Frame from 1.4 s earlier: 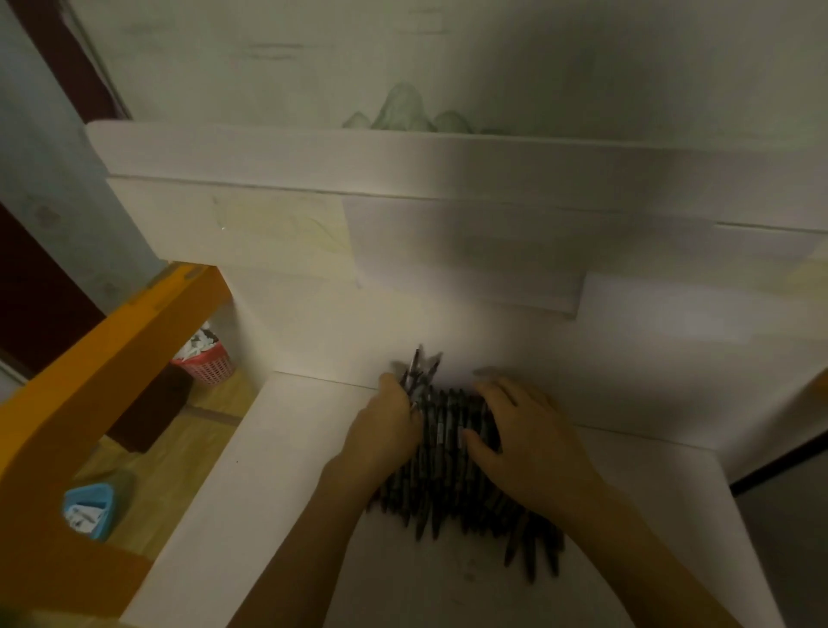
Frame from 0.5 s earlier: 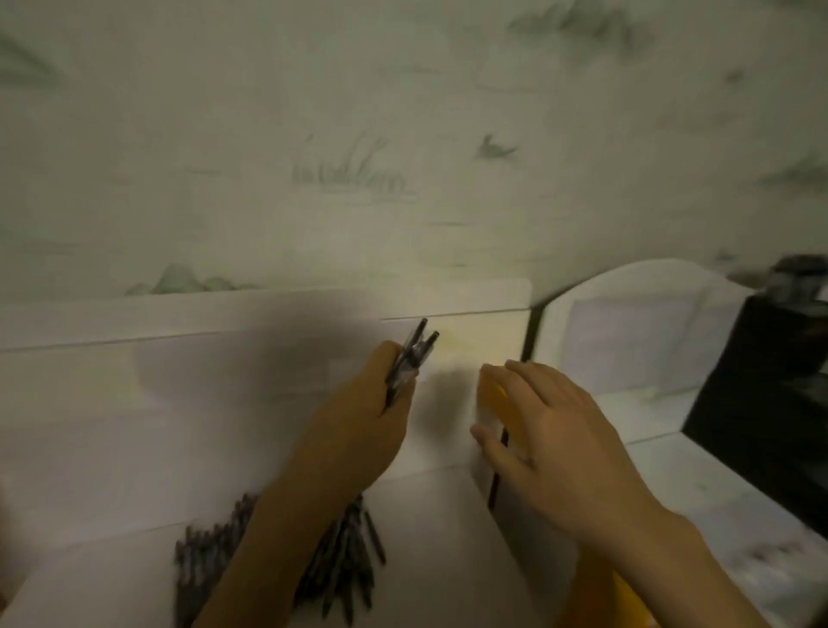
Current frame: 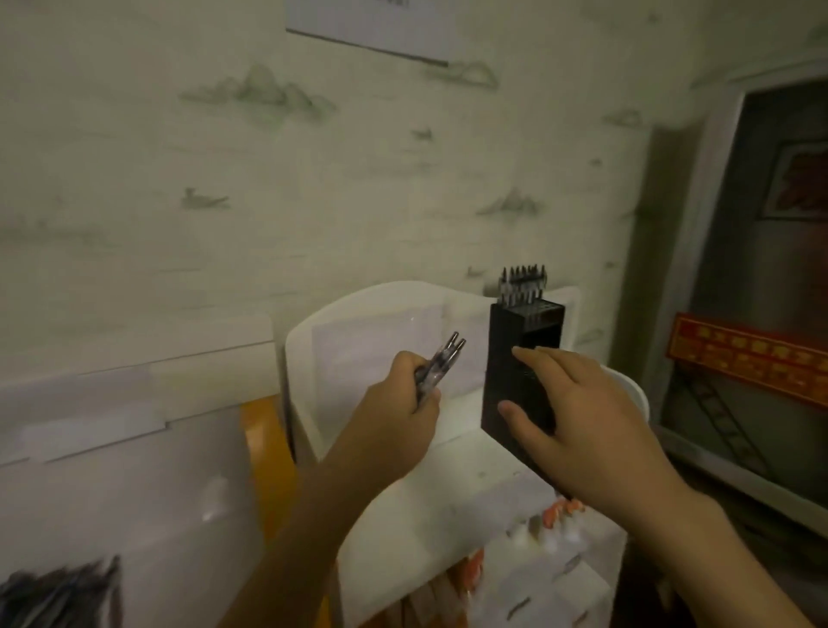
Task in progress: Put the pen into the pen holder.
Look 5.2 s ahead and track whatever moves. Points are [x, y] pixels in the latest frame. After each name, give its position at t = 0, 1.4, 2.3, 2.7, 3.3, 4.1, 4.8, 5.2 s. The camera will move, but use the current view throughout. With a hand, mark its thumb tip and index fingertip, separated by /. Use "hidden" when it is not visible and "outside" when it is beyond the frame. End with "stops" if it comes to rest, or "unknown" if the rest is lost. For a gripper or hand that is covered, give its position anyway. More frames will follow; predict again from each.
bunch of black pens: [436, 369] [532, 299] [501, 293] [503, 293] [507, 296] [507, 295] [510, 290] [525, 288]
black and clear pen: hidden [560, 282] [524, 266] hidden hidden hidden hidden hidden
black and clear pen: hidden hidden hidden hidden [511, 290] [547, 263] hidden hidden
left hand: [442, 378]/[438, 373] [534, 308]/[534, 293] [507, 295]/[501, 286] [509, 297]/[503, 285] [514, 298]/[508, 287] [511, 302]/[512, 292] [512, 302]/[518, 299] [531, 291]/[526, 288]
right hand: [504, 401]/[518, 338] [567, 263]/[566, 262] [512, 267]/[522, 256] [511, 288]/[521, 279] [516, 284]/[519, 276] [551, 252]/[547, 248] [529, 283]/[534, 281] [540, 277]/[535, 275]

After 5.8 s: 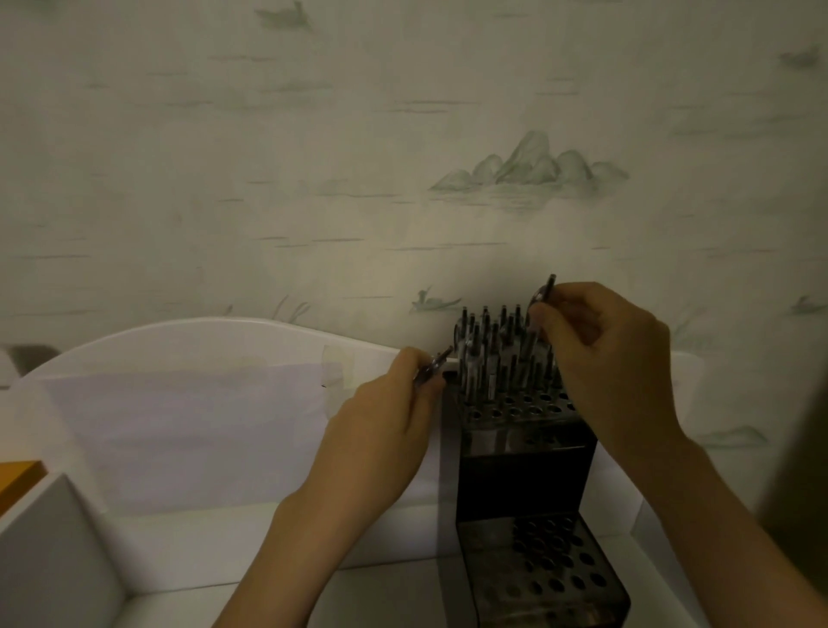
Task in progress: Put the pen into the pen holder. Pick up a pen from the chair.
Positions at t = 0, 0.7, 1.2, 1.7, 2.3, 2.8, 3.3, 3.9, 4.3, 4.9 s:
bunch of black pens: [431, 369] [449, 372] hidden hidden hidden hidden hidden hidden hidden hidden
black and clear pen: hidden hidden [495, 363] [556, 327] [536, 349] hidden hidden hidden hidden hidden
left hand: [442, 376]/[443, 375] [454, 383]/[445, 411] [472, 393]/[477, 381] [472, 419]/[444, 329] [468, 414]/[442, 331] [481, 433]/[450, 347] [369, 558]/[324, 458] outside unknown
right hand: [539, 302]/[541, 291] [502, 357]/[519, 337] [523, 348]/[519, 339] [566, 304]/[562, 294] [537, 331]/[536, 320] [529, 367]/[548, 330] [379, 573]/[361, 460] outside unknown

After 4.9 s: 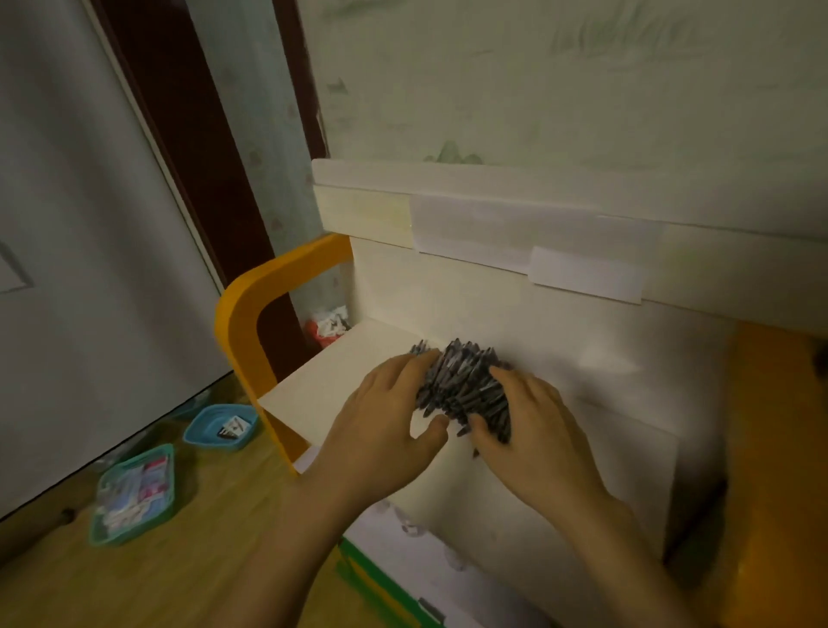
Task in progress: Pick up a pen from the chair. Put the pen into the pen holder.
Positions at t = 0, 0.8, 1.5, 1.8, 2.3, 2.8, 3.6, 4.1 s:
bunch of black pens: hidden [444, 357] [457, 348] [457, 340] [455, 338] [460, 295] hidden hidden
left hand: [451, 407]/[440, 337] [470, 363]/[447, 342] [470, 363]/[453, 352] [462, 353]/[455, 350] [453, 347]/[448, 348] [466, 302]/[461, 303] unknown
right hand: [471, 414]/[487, 365] [477, 360]/[500, 335] [477, 352]/[500, 344] [479, 353]/[502, 343] [471, 347]/[496, 334] [486, 326]/[518, 298] unknown

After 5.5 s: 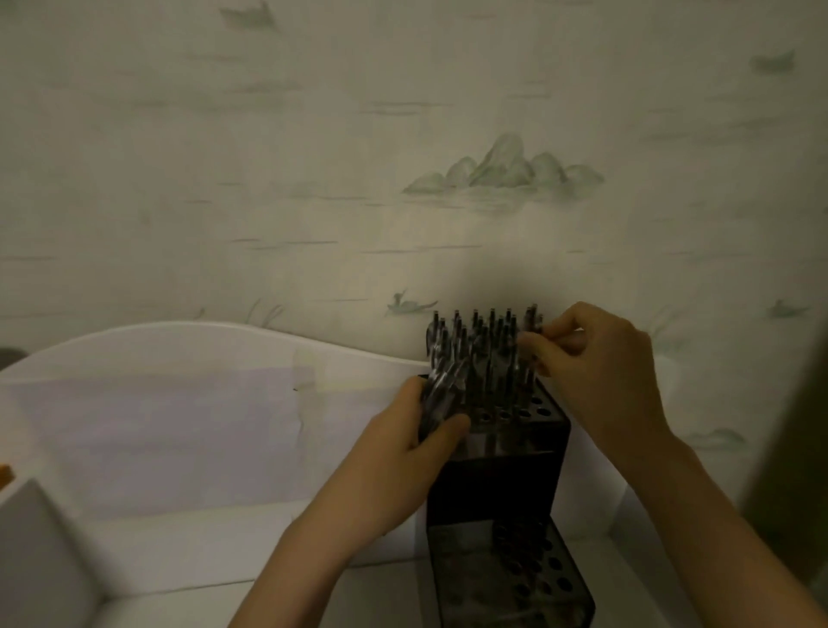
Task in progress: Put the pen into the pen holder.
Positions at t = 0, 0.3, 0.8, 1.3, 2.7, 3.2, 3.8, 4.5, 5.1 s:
bunch of black pens: [442, 391] [449, 390] [474, 409] [488, 420] [434, 396] [416, 401] [358, 404] [397, 418] [389, 411]
black and clear pen: hidden hidden hidden hidden hidden [444, 378] [457, 352] hidden hidden
black and clear pen: hidden hidden hidden hidden hidden hidden hidden [417, 388] [511, 342]
left hand: [464, 408]/[463, 402] [473, 410]/[472, 399] [494, 430]/[490, 424] [521, 440]/[509, 430] [440, 405]/[451, 423] [425, 411]/[441, 434] [376, 403]/[391, 409] [413, 425]/[427, 444] [408, 415]/[415, 429]
right hand: [520, 338]/[541, 347] [519, 372]/[527, 378] [488, 429]/[483, 422] [511, 422]/[504, 418] [540, 351]/[552, 347] [449, 389]/[447, 378] [465, 327]/[467, 319] [417, 411]/[419, 385] [526, 321]/[528, 310]

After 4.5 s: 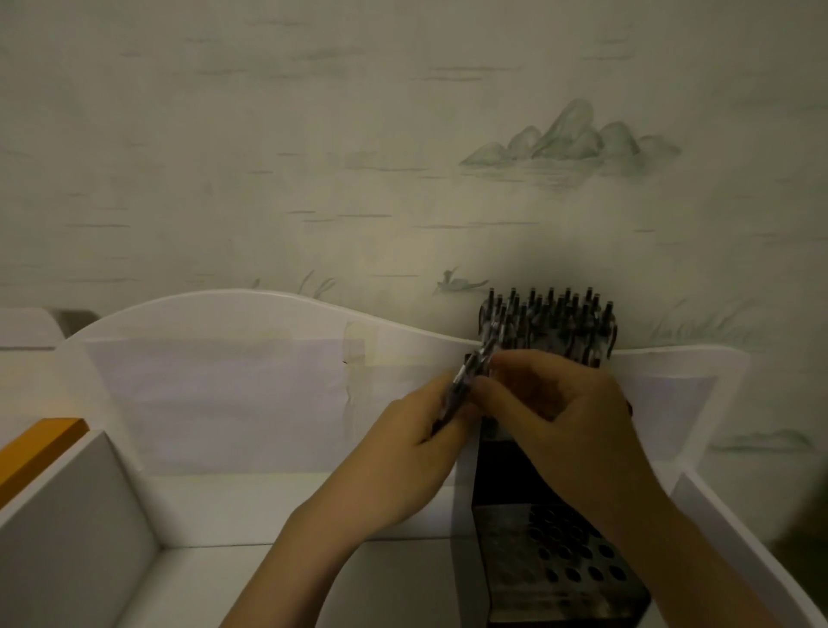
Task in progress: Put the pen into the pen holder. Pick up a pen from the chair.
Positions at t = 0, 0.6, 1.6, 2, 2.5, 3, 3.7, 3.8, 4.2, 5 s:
black and clear pen: [479, 361] [582, 318] hidden hidden hidden hidden hidden hidden hidden hidden
black and clear pen: hidden hidden [494, 372] [604, 312] [553, 358] hidden hidden hidden hidden hidden
left hand: [472, 400]/[490, 418] [467, 389]/[472, 403] [507, 389]/[507, 415] [494, 391]/[481, 340] [498, 412]/[469, 330] [471, 443]/[440, 358] outside outside outside outside
right hand: [481, 384]/[480, 359] [600, 296]/[603, 285] [529, 365]/[527, 353] [634, 285]/[631, 274] [548, 335]/[553, 324] [502, 398]/[518, 315] outside outside outside outside

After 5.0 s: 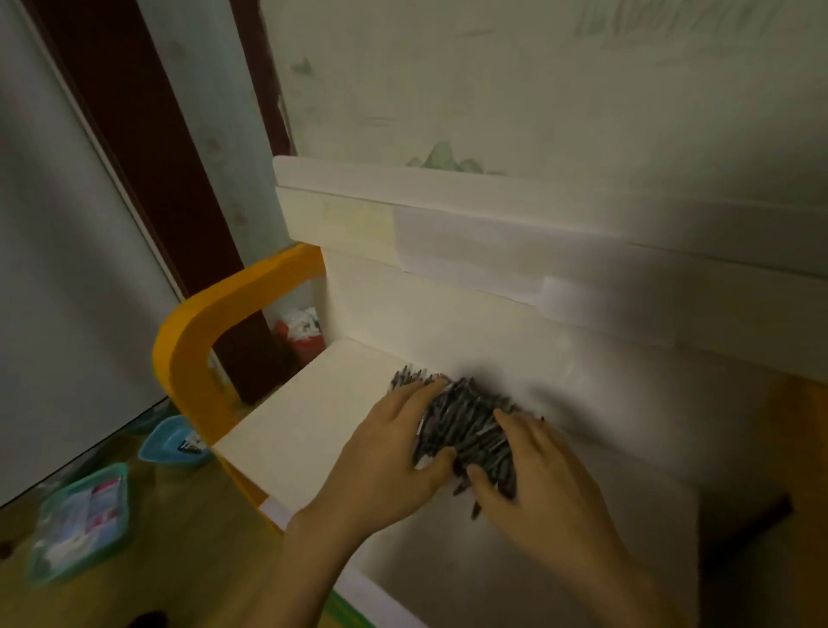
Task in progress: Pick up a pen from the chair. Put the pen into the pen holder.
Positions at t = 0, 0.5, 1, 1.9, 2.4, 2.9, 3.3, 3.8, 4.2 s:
bunch of black pens: hidden [432, 401] [450, 395] [443, 376] [441, 359] [545, 319] hidden hidden hidden
left hand: [458, 445]/[449, 372] [449, 402]/[433, 368] [458, 411]/[438, 392] [449, 393]/[438, 382] [450, 372]/[444, 362] [598, 341]/[596, 319] unknown
right hand: [467, 459]/[493, 400] [456, 413]/[489, 376] [458, 399]/[487, 376] [458, 389]/[489, 382] [462, 369]/[497, 345] [642, 390]/[719, 319] unknown

